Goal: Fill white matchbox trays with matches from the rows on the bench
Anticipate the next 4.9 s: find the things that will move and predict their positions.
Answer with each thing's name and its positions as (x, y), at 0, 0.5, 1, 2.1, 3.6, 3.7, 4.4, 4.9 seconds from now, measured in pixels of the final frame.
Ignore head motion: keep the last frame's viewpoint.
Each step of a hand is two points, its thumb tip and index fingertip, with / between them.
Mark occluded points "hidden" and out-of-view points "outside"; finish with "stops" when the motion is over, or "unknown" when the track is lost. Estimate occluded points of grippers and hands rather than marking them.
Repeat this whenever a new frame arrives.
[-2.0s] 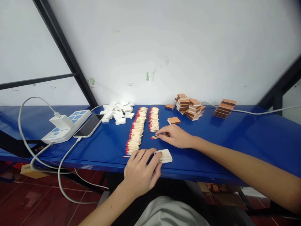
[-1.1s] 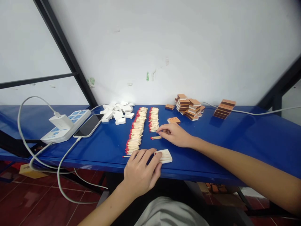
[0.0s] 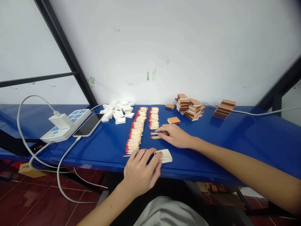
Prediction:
right hand: (159, 134)/(155, 134) (159, 136)/(154, 136) (159, 133)/(154, 128) (159, 133)/(153, 132) (159, 132)/(156, 134) (160, 131)/(155, 132) (156, 142)/(148, 135) (156, 141)/(150, 136)

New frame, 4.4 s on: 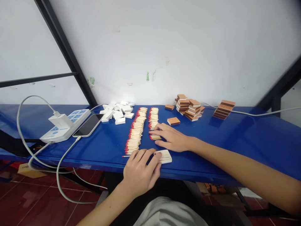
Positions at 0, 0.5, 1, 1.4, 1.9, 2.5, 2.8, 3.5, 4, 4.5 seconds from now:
bunch of red-tipped matches: (155, 136) (155, 136) (155, 136) (155, 136) (155, 136) (155, 139) (155, 139) (157, 140) (158, 153) (158, 156)
left hand: (158, 162)/(162, 155) (158, 162)/(161, 155) (158, 162)/(161, 155) (158, 162)/(161, 155) (158, 162)/(161, 155) (158, 162)/(161, 155) (158, 162)/(161, 156) (156, 161)/(159, 153) (156, 161)/(156, 149) (157, 161)/(158, 151)
right hand: (155, 142)/(148, 136) (155, 142)/(150, 136) (155, 139)/(151, 132) (154, 140)/(153, 137) (154, 139)/(153, 139) (155, 140)/(152, 140) (155, 140)/(153, 141) (157, 139)/(156, 142) (158, 156)/(156, 158) (159, 158)/(156, 158)

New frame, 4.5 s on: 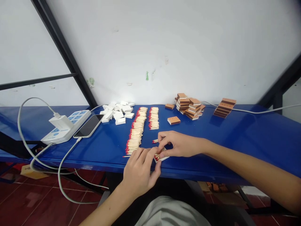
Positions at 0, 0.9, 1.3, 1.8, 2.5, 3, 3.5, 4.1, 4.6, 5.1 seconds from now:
a few red-tipped matches: (155, 141) (155, 141) (155, 141) (158, 141) (160, 143) (160, 145) (159, 152) hidden hidden hidden
right hand: (160, 157)/(157, 158) (163, 155)/(161, 158) (163, 157)/(165, 157) (161, 143)/(168, 143) (164, 143)/(163, 144) (165, 147)/(166, 147) (163, 155)/(163, 155) (161, 150)/(162, 149) (161, 138)/(165, 142) (161, 136)/(157, 131)

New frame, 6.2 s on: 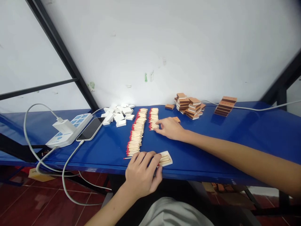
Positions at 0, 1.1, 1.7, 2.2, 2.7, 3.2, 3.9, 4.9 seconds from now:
bunch of red-tipped matches: (155, 127) (156, 131) stops
right hand: (155, 128)/(156, 127) (159, 133)/(159, 134) (160, 134)/(155, 125) (157, 134)/(158, 134) (156, 134)/(155, 134) (158, 132)/(157, 133) (158, 131)/(158, 132) (157, 134)/(157, 136)

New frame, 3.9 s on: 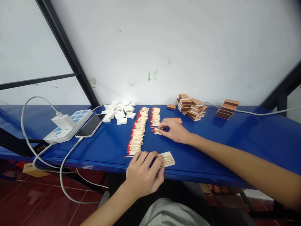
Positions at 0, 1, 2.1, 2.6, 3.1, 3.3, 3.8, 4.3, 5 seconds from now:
right hand: (159, 130)/(159, 132) (158, 134)/(158, 135) (160, 130)/(157, 131) (160, 137)/(158, 135) (158, 134)/(156, 135) (158, 134)/(154, 134) (158, 134)/(156, 136) stops

